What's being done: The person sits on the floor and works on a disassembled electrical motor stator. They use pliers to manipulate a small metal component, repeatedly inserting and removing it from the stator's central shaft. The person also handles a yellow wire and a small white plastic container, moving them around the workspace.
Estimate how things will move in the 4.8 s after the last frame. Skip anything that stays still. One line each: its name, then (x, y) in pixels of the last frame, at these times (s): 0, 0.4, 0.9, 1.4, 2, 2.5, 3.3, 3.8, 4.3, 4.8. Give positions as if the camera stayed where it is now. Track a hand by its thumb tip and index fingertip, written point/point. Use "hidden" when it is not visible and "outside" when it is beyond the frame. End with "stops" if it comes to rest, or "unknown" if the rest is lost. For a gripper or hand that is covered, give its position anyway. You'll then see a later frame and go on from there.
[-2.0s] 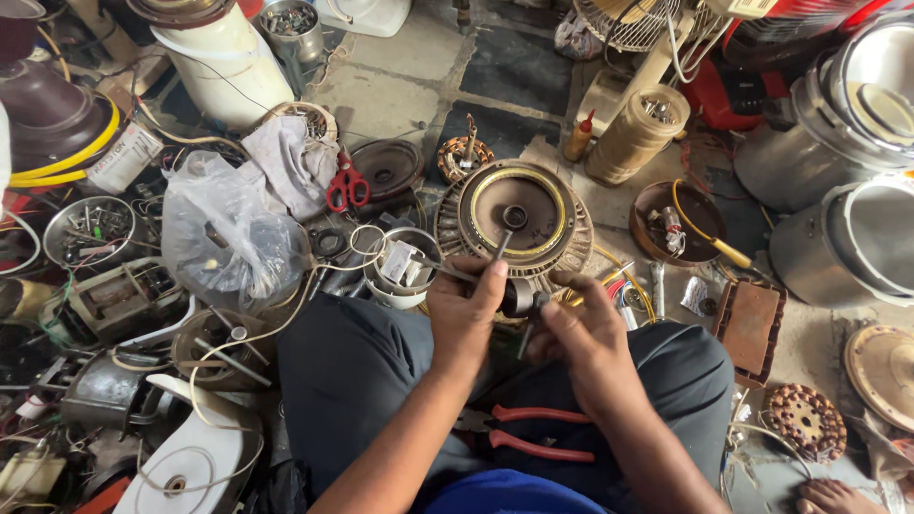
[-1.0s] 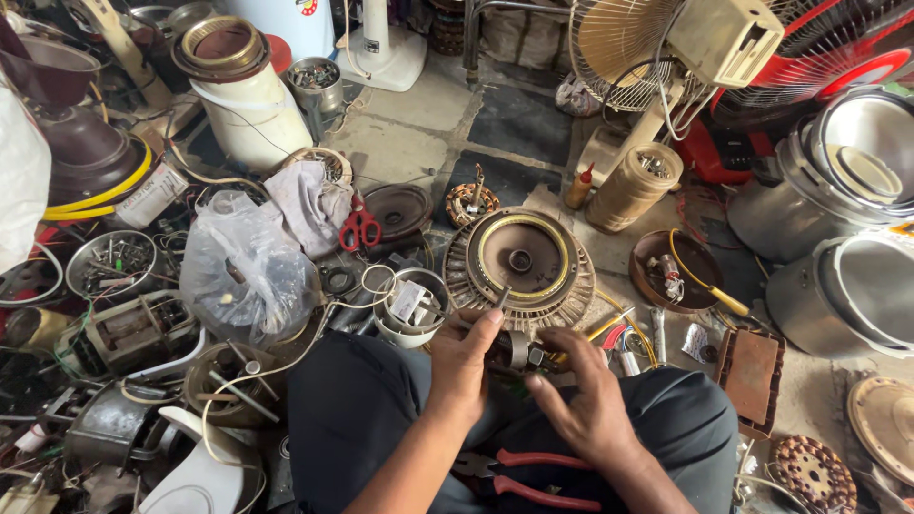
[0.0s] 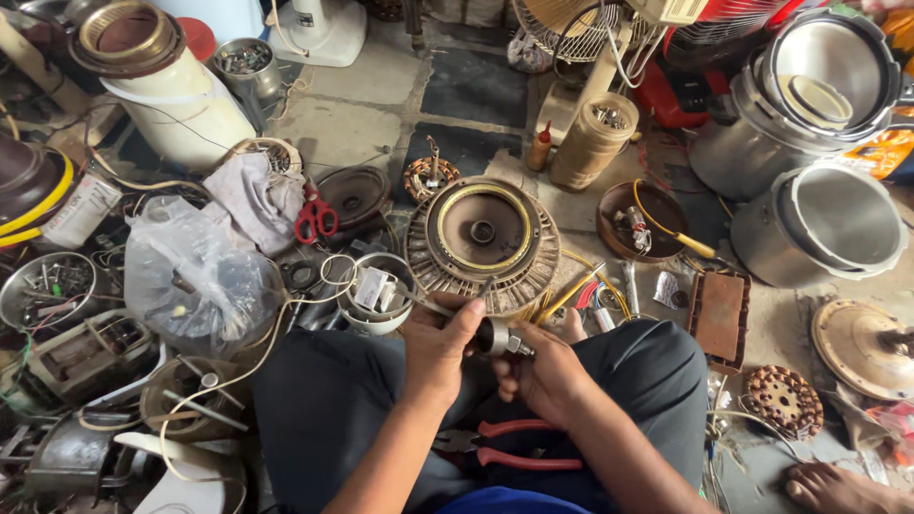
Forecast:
metal bearing puller: (493, 337) (487, 333) (501, 335) (498, 326) (498, 324) (501, 332) (489, 320) (502, 338) (481, 323) (527, 361)
left hand: (476, 307)/(472, 306) (467, 306)/(465, 305) (487, 309)/(494, 322) (497, 306)/(504, 308) (487, 306)/(493, 302) (516, 332)/(503, 322) (468, 295)/(470, 301) (496, 323)/(493, 318) (494, 324)/(480, 304) (550, 382)/(536, 347)
right hand: (524, 318)/(500, 318) (512, 335)/(496, 326) (531, 330)/(504, 335) (521, 329)/(524, 299) (518, 350)/(527, 301) (537, 334)/(509, 343) (511, 345)/(522, 309) (534, 351)/(528, 359) (538, 358)/(524, 351) (525, 387)/(517, 365)

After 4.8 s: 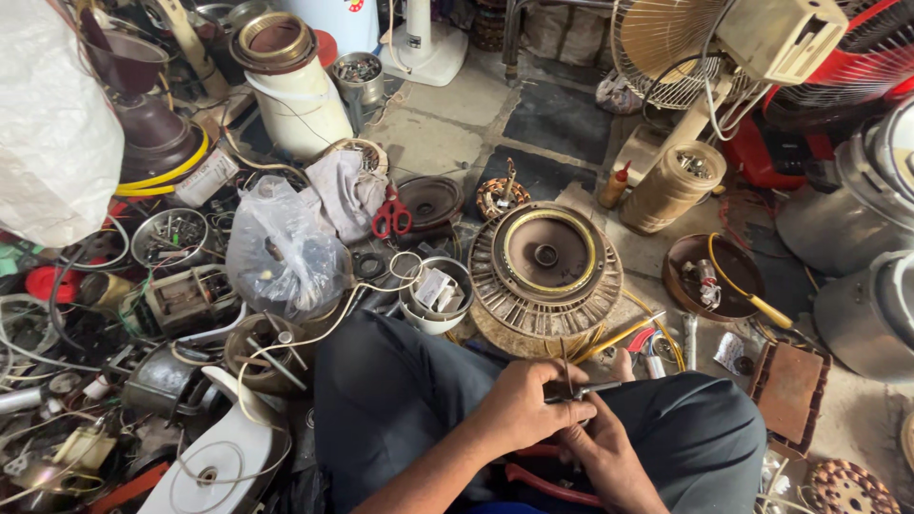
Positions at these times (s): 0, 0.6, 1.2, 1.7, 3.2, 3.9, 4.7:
metal bearing puller: (568, 391) (753, 413) (754, 414) (714, 348) (699, 365) (693, 362) (683, 366)
red-handled pliers: (536, 471) (549, 455) (529, 361) (504, 391) (536, 455) stops
small white round container: (437, 294) (437, 294) (437, 294) (437, 294) (434, 297) (405, 240) (387, 218)
left hand: (592, 415)/(581, 378) (517, 460)/(530, 437) (531, 375)/(533, 366) (526, 418)/(520, 394) (407, 283)/(395, 287) (368, 233)/(359, 237) (350, 213)/(339, 217)
right hand: (562, 418)/(556, 395) (790, 404)/(743, 391) (758, 412)/(742, 412) (709, 352)/(700, 344) (697, 371)/(689, 358) (695, 370)/(685, 355) (688, 378)/(680, 359)

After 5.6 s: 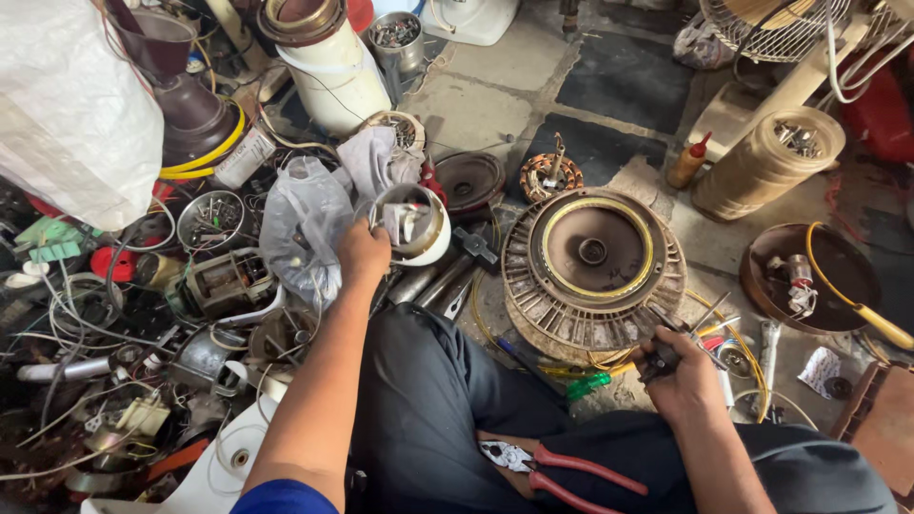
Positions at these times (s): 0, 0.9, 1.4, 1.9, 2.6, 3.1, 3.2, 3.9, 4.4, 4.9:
metal bearing puller: (668, 350) (668, 351) (682, 359) (590, 404) (442, 322) (465, 346) (467, 344) (455, 335) (433, 296) (435, 295)
left hand: (378, 228)/(374, 228) (386, 219)/(387, 228) (400, 217)/(368, 190) (590, 428)/(593, 384) (438, 301)/(448, 304) (463, 308)/(470, 326) (463, 309)/(469, 327) (451, 305)/(457, 322) (408, 281)/(420, 295) (412, 275)/(420, 295)
right hand: (665, 330)/(666, 330) (653, 336)/(669, 329) (670, 339)/(689, 331) (603, 433)/(601, 372) (653, 413)/(702, 344) (750, 300)/(807, 239) (763, 296)/(816, 234) (808, 287)/(854, 227) (798, 349)/(834, 300) (756, 397)/(766, 365)

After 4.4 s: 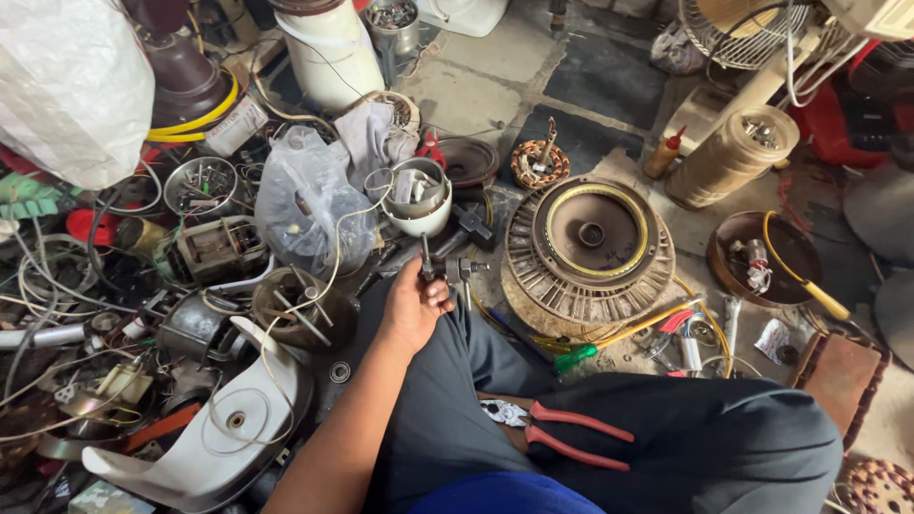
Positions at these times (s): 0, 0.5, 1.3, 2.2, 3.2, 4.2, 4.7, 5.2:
metal bearing puller: (446, 270) (450, 268) (449, 261) (430, 311) (403, 368) stops
red-handled pliers: (550, 427) (550, 427) (550, 427) (550, 427) (583, 448) (552, 432) stops
yellow wire: (638, 326) (638, 326) (638, 326) (638, 326) (657, 336) (661, 403) (586, 322) (532, 405)
left hand: (418, 255)/(430, 270) (424, 248)/(430, 269) (447, 264)/(440, 267) (420, 285)/(423, 301) (587, 467)/(588, 434) (522, 366)/(517, 347) (276, 220)/(245, 198) unknown
right hand: (795, 311)/(829, 265) (745, 361)/(755, 333) (752, 359)/(750, 345) (751, 357)/(748, 345) (636, 338)/(634, 330) (890, 375)/(860, 351) outside outside

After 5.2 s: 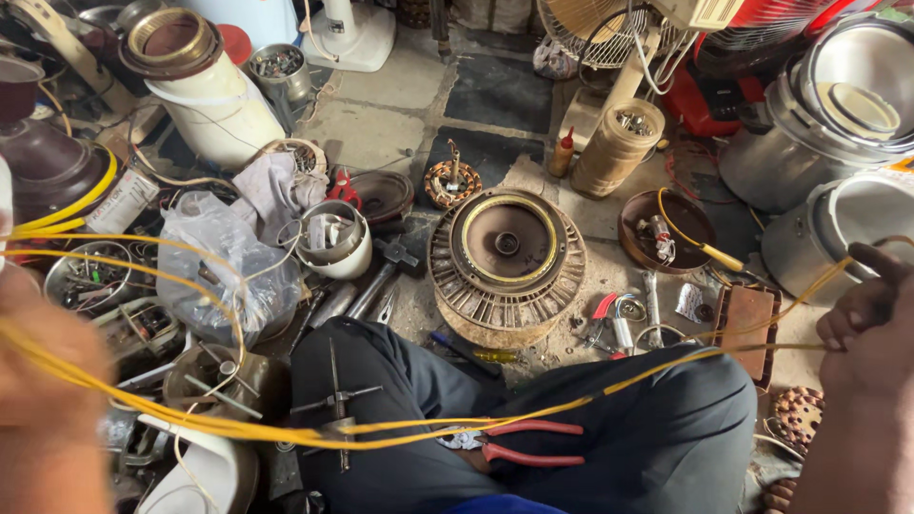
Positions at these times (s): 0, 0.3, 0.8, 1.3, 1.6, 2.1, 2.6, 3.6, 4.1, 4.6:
yellow wire: (457, 425) (479, 478) (499, 470) (460, 365) stops
right hand: (891, 268)/(834, 267) (738, 302)/(762, 282) (573, 341)/(568, 316) (572, 339)/(570, 321) (572, 342)/(571, 322) (693, 284)/(672, 275) (707, 297)/(683, 293) (612, 298)/(612, 297) (563, 340)/(568, 328) (580, 310)/(587, 300)

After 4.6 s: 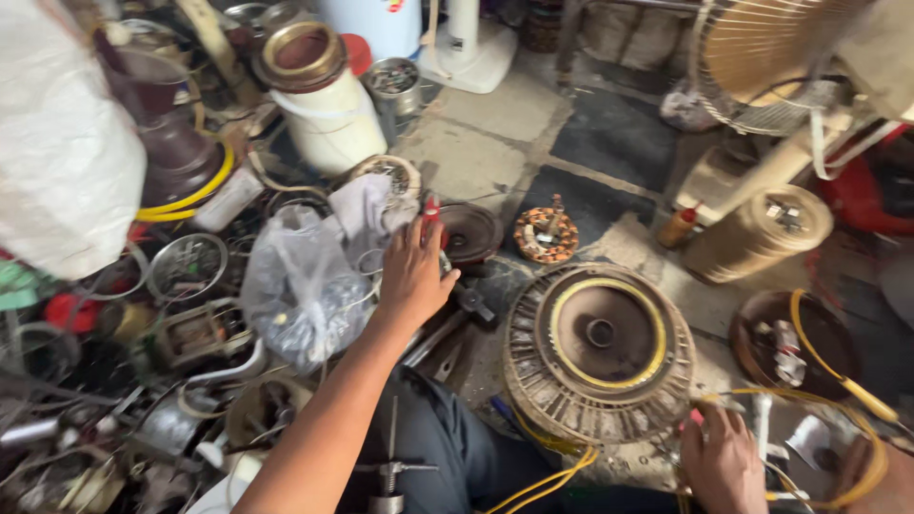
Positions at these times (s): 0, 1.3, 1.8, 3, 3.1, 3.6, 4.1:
round red-backed fan motor cover: (466, 233) (466, 233) (467, 236) (450, 196) (436, 172) (572, 281) outside
round vented fan motor housing: (600, 340) (633, 369) (635, 367) (636, 373) (631, 370) (645, 363) (645, 363)
left hand: (461, 279)/(440, 228) (485, 303)/(470, 259) (455, 239)/(436, 224) (449, 177)/(441, 179) (408, 147)/(406, 138) (524, 273)/(538, 257) outside
right hand: (689, 420)/(698, 408) (731, 382)/(715, 389) (734, 379)/(715, 390) (733, 382)/(723, 385) (732, 380)/(717, 386) (781, 416)/(742, 403) outside

